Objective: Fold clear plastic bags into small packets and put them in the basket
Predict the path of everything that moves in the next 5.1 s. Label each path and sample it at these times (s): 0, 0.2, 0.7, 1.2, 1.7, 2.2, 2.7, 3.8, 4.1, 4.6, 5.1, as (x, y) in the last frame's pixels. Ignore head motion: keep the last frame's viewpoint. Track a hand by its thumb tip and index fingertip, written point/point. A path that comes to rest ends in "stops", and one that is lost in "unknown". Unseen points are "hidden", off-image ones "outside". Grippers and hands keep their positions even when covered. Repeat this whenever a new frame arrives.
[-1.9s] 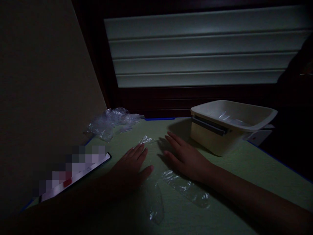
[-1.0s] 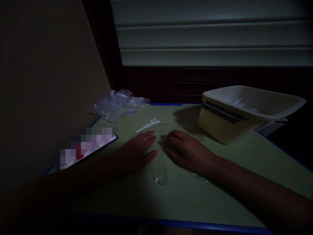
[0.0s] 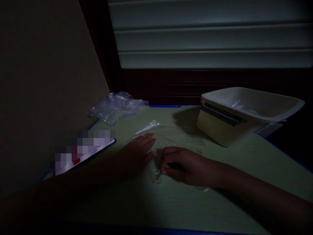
clear plastic bag (glove-shaped): (160, 146) (160, 147) (160, 147) (160, 147) (161, 145) (160, 143) (161, 145) (164, 145) (167, 145) stops
left hand: (153, 154)/(156, 142) (153, 154)/(156, 142) (153, 155)/(156, 143) (154, 164)/(160, 158) (154, 150)/(149, 155) (154, 147)/(156, 145) (157, 160)/(154, 157) (156, 159)/(159, 155) (157, 159)/(159, 158) (156, 158)/(161, 157) (158, 163)/(160, 157)
right hand: (166, 172)/(162, 178) (167, 174)/(164, 180) (168, 172)/(166, 178) (164, 154)/(166, 153) (166, 146)/(164, 139) (166, 151)/(160, 150) (168, 149)/(160, 142) (172, 153)/(169, 155) (177, 178)/(174, 175) (176, 165)/(173, 170) (173, 163)/(174, 166)

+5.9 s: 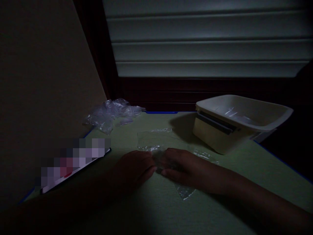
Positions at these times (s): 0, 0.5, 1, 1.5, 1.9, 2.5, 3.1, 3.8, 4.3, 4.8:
left hand: (154, 167)/(155, 168) (153, 167)/(155, 161) (152, 166)/(158, 167) (151, 163)/(157, 162) (152, 169)/(157, 169) (151, 168)/(157, 167) (145, 166)/(154, 166) (154, 172)/(156, 171) (153, 170)/(152, 174) (158, 174)/(157, 171)
right hand: (165, 173)/(161, 170) (166, 158)/(168, 163) (168, 164)/(164, 167) (171, 159)/(166, 142) (175, 154)/(169, 150) (171, 167)/(159, 157) (174, 177)/(171, 177) (169, 172)/(168, 178) (176, 176)/(159, 169) (165, 163)/(164, 171)

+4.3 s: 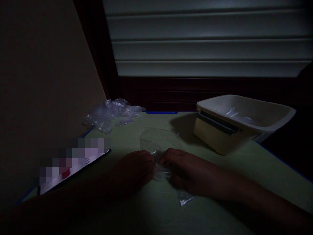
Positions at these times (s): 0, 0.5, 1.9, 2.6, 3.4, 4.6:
clear plastic bag (glove-shaped): (162, 157) (163, 159) (163, 158) (163, 158) (166, 157) (171, 161)
left hand: (153, 171)/(152, 175) (158, 175)/(157, 171) (157, 178)/(158, 176) (156, 173)/(156, 173) (155, 170)/(158, 172) (167, 178)/(170, 181)
right hand: (176, 177)/(159, 170) (165, 163)/(164, 172) (169, 153)/(168, 146) (163, 166)/(154, 160) (177, 161)/(169, 150) (189, 182)/(175, 174)

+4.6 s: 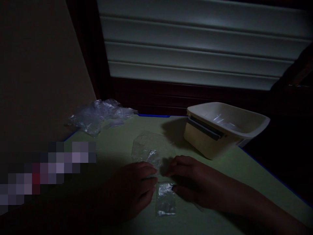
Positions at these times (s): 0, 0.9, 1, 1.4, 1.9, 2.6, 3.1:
right hand: (178, 190)/(163, 181) (172, 186)/(171, 190) (171, 188)/(169, 194) (177, 191)/(162, 186) (165, 180)/(165, 187) (170, 167)/(169, 172) (169, 169)/(164, 173)

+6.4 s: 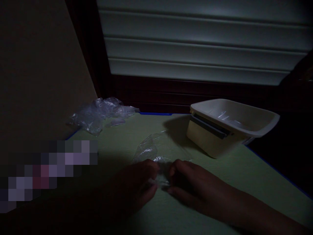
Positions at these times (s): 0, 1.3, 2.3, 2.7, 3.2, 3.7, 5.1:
clear plastic bag (glove-shaped): (161, 160) (161, 159) (168, 182) (173, 189) (174, 190) (174, 191) (173, 183)
left hand: (152, 184)/(158, 183) (148, 186)/(157, 188) (152, 187)/(160, 174) (159, 188)/(157, 188) (158, 187)/(154, 192) (157, 186)/(157, 193) (146, 157)/(145, 157)
right hand: (173, 189)/(172, 185) (172, 196)/(165, 205) (183, 171)/(168, 175) (185, 168)/(169, 166) (183, 153)/(180, 156) (178, 155)/(178, 157) (179, 153)/(180, 155)

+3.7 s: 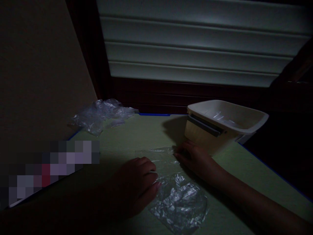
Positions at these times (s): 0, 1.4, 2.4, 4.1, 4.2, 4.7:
clear plastic bag (glove-shaped): (173, 187) (172, 179) (174, 182) (169, 172) stops
left hand: (158, 181)/(157, 188) (146, 155)/(146, 155) (136, 166)/(148, 166) (149, 161)/(146, 145) unknown
right hand: (176, 154)/(176, 156) (177, 152)/(178, 153) (184, 156)/(178, 156) (184, 149)/(183, 150) (184, 147)/(183, 148) (181, 159)/(179, 155)

